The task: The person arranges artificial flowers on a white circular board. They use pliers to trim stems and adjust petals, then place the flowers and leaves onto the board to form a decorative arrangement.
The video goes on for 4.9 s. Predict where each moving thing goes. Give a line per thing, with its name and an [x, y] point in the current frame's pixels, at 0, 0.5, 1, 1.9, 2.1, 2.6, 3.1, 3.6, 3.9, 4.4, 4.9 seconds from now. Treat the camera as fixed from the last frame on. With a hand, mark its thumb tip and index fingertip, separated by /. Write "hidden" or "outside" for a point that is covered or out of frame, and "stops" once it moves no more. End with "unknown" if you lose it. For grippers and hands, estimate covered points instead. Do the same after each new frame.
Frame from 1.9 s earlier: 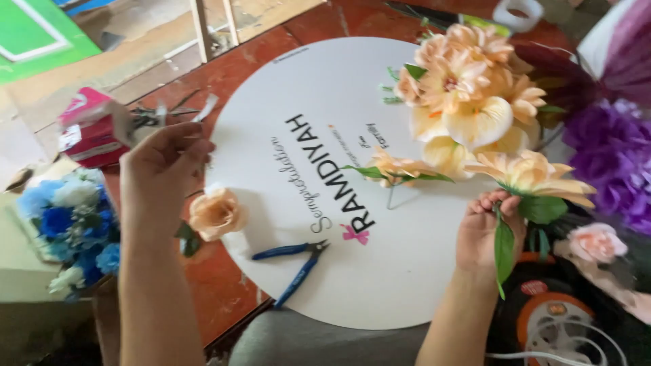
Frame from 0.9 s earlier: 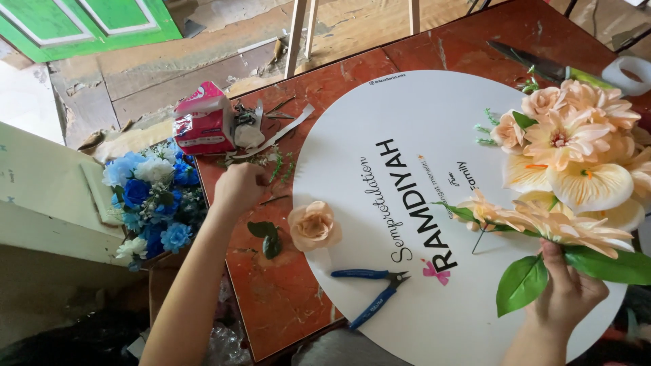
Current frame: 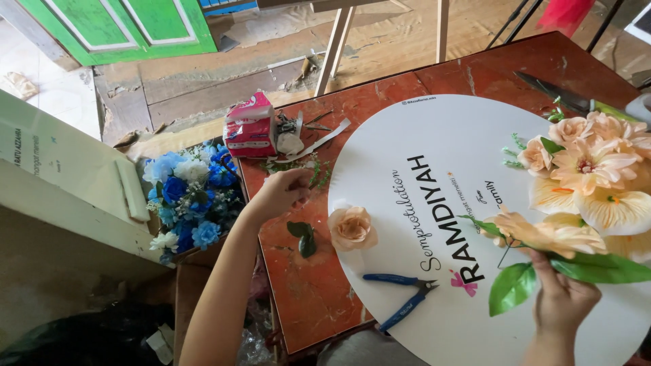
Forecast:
peach flower with green leaves: [554, 237] [503, 233] [493, 235] [484, 235] [483, 235] [490, 234] [467, 229] stops
blue-handled pliers: [410, 292] [410, 292] [410, 292] [410, 292] [410, 292] [410, 292] [410, 292] [410, 292] [410, 292] [422, 290] [450, 269]
thin dark wire stem: hidden hidden hidden hidden hidden [312, 189] [451, 282] [479, 288] [462, 264] [481, 250] [479, 251]
left hand: [297, 191]/[297, 192] [311, 187]/[309, 186] [303, 184]/[312, 181] [302, 189]/[310, 187] [302, 187]/[311, 185] [316, 177]/[316, 169] [446, 271]/[440, 220] [474, 273]/[475, 261] [455, 261]/[451, 245] [425, 315]/[405, 292] [443, 268]/[452, 280]
right hand: [534, 251]/[548, 248] [506, 252]/[520, 249] [495, 254]/[506, 248] [489, 254]/[504, 248] [487, 253]/[501, 246] [490, 253]/[498, 250] [490, 262]/[502, 238] [527, 276]/[494, 265] [465, 271]/[467, 265] [484, 265]/[483, 255] [488, 266]/[486, 255]

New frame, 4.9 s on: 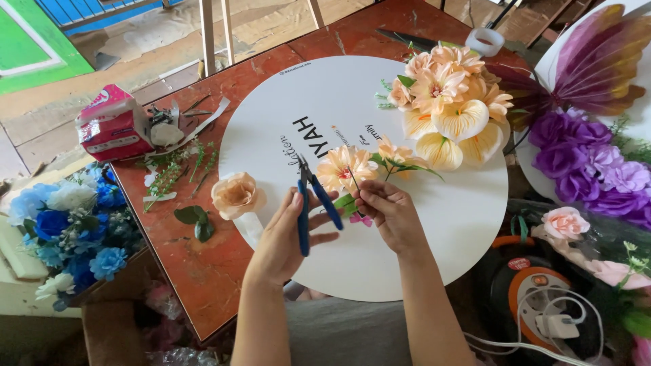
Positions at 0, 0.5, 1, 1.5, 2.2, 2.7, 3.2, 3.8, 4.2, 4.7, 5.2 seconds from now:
blue-handled pliers: [310, 195] [340, 208] [342, 208] [285, 203] [220, 239] [240, 224] [241, 224] [238, 232] [223, 247] [229, 241] [235, 238]
thin dark wire stem: [354, 181] [358, 177] [362, 177] [317, 204] [238, 238] [247, 230] [248, 230] [247, 231] [247, 231] [250, 228] [250, 226]
left hand: [299, 194]/[313, 204] [351, 246]/[341, 196] [350, 244]/[341, 193] [306, 204]/[299, 197] [237, 228]/[226, 229] [237, 230]/[236, 222] [238, 234]/[236, 223] [254, 227]/[242, 215] [230, 240]/[229, 230] [238, 237]/[240, 233] [237, 238]/[241, 227]
right hand: [364, 192]/[361, 184] [366, 190]/[364, 182] [370, 187]/[367, 180] [328, 213]/[329, 196] [315, 219]/[311, 214] [313, 220]/[309, 216] [313, 220]/[309, 215] [296, 239]/[285, 235] [273, 252]/[253, 236] [278, 254]/[250, 235] [281, 256]/[252, 232]

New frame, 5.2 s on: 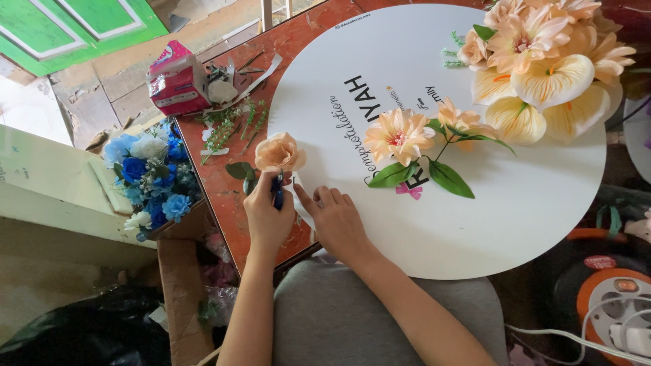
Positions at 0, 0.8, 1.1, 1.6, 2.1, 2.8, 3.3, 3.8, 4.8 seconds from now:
blue-handled pliers: [278, 190] [286, 188] [283, 188] [285, 188] [279, 188] [356, 146] [378, 182] [401, 169] [407, 175]
thin dark wire stem: [293, 180] hidden hidden hidden hidden [392, 154] [413, 159] [433, 142] [428, 143]
left hand: [280, 191]/[284, 180] [291, 184]/[289, 178] [291, 183]/[289, 174] [298, 178]/[291, 170] [290, 181]/[287, 179] [377, 138]/[373, 136] [394, 151]/[391, 151] [405, 196]/[405, 151] [415, 192]/[402, 154]
right hand: [322, 213]/[296, 187] [324, 216]/[298, 194] [322, 212]/[297, 192] [320, 210]/[299, 192] [321, 212]/[300, 193] [402, 152]/[399, 149] [422, 148]/[415, 151] [435, 147]/[429, 145] [434, 150]/[429, 149]

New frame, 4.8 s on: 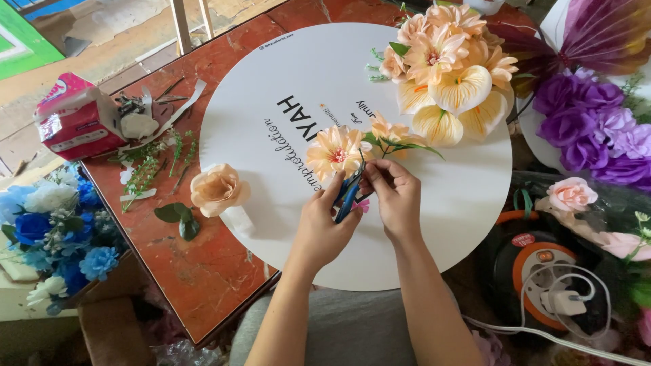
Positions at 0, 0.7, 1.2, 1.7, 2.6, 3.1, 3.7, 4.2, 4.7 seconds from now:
blue-handled pliers: [349, 194] [340, 192] [343, 192] [342, 192] [358, 199] [361, 203] [310, 187] [291, 190] [87, 198]
thin dark wire stem: [363, 160] [356, 158] [358, 158] [355, 160] [371, 174] [375, 175] [373, 180] [340, 183] [349, 187]
left hand: [358, 210]/[341, 173] [347, 208]/[340, 173] [353, 209]/[347, 172] [345, 208]/[342, 176] [360, 214]/[355, 206] [365, 212]/[361, 209] [334, 191]/[332, 188] [333, 189]/[320, 174] [146, 192]/[139, 186]
right hand: [370, 166]/[365, 166] [375, 164]/[366, 158] [364, 171]/[363, 165] [357, 174]/[358, 167] [376, 165]/[370, 166] [377, 169]/[373, 169] [371, 172]/[370, 169] [340, 188]/[334, 181] [348, 185]/[346, 182]

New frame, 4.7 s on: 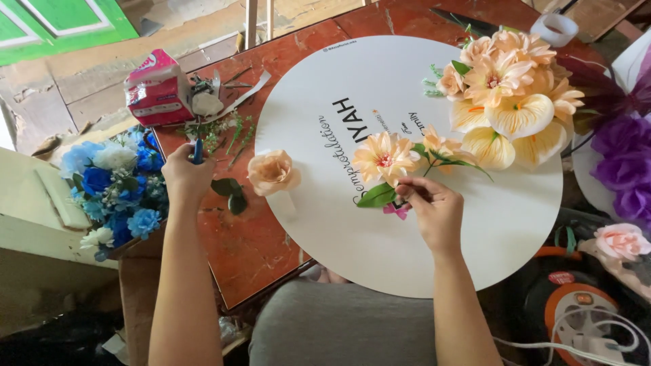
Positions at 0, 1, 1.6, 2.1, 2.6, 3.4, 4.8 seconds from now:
blue-handled pliers: [197, 151] [279, 238] [242, 241] [242, 241] [242, 241] [241, 231] [383, 237]
thin dark wire stem: [401, 188] [408, 199] hidden hidden hidden [377, 198] [380, 194]
left hand: [211, 163]/[207, 157] [255, 237]/[225, 232] [214, 189]/[204, 185] [229, 158]/[223, 163] [280, 181]/[283, 175] [253, 243]/[208, 245] [368, 252]/[351, 218]
right hand: [400, 186]/[399, 182] [401, 207]/[410, 207] [392, 211]/[397, 204] [388, 209]/[391, 204] [375, 195]/[370, 191] [393, 192]/[387, 188] [394, 190]/[394, 186]

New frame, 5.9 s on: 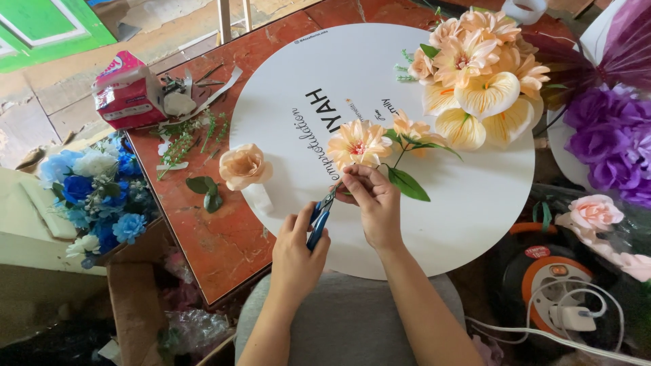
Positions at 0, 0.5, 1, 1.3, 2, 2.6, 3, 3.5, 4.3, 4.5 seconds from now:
blue-handled pliers: [320, 216] [323, 217] [328, 217] [329, 215] [328, 220] [330, 224] [336, 218] [334, 221] [341, 217] [342, 218]
left hand: [323, 233]/[319, 203] [335, 225]/[317, 193] [340, 227]/[327, 191] [338, 226]/[328, 192] [340, 225]/[336, 193] stops

